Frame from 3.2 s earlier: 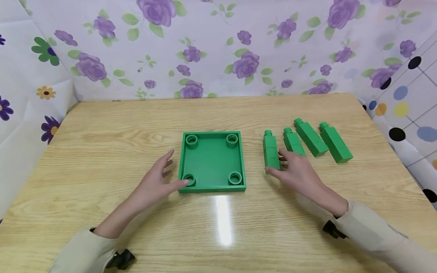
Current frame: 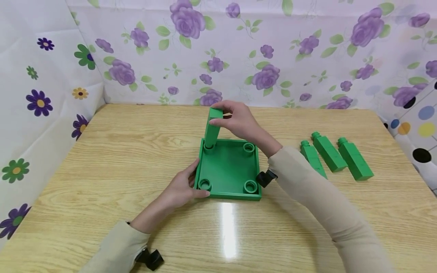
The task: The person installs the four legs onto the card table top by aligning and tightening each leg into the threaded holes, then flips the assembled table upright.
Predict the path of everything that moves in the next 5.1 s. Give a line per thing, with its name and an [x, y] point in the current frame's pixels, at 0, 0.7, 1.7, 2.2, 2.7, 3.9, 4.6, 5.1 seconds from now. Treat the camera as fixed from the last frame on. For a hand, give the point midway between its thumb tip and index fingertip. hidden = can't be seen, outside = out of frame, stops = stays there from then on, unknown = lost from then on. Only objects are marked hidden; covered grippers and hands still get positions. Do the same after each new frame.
right hand: [208, 116] [204, 119] [203, 122] [204, 119] [202, 123] [202, 123] [202, 123] [205, 125]

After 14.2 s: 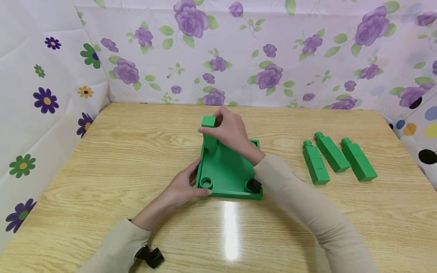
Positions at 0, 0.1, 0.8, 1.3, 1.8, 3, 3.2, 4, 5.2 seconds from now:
green table leg: [315, 163] [315, 163] [315, 163] [315, 163] [315, 163] [315, 163] [316, 162] [311, 161] [285, 140]
right hand: [205, 126] [206, 126] [206, 126] [205, 126] [225, 131] [312, 163] [312, 165] [312, 168] [293, 139]

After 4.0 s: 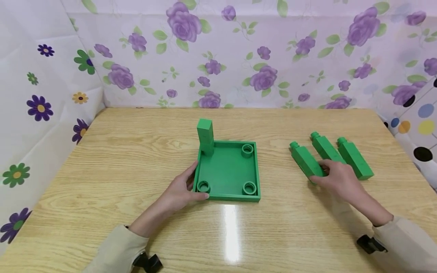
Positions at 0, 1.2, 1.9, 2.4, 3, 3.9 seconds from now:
green table leg: [307, 162] [280, 141] [269, 125] [263, 121] [252, 132] [250, 136]
right hand: [308, 169] [288, 140] [281, 120] [268, 108] [248, 119] [247, 125]

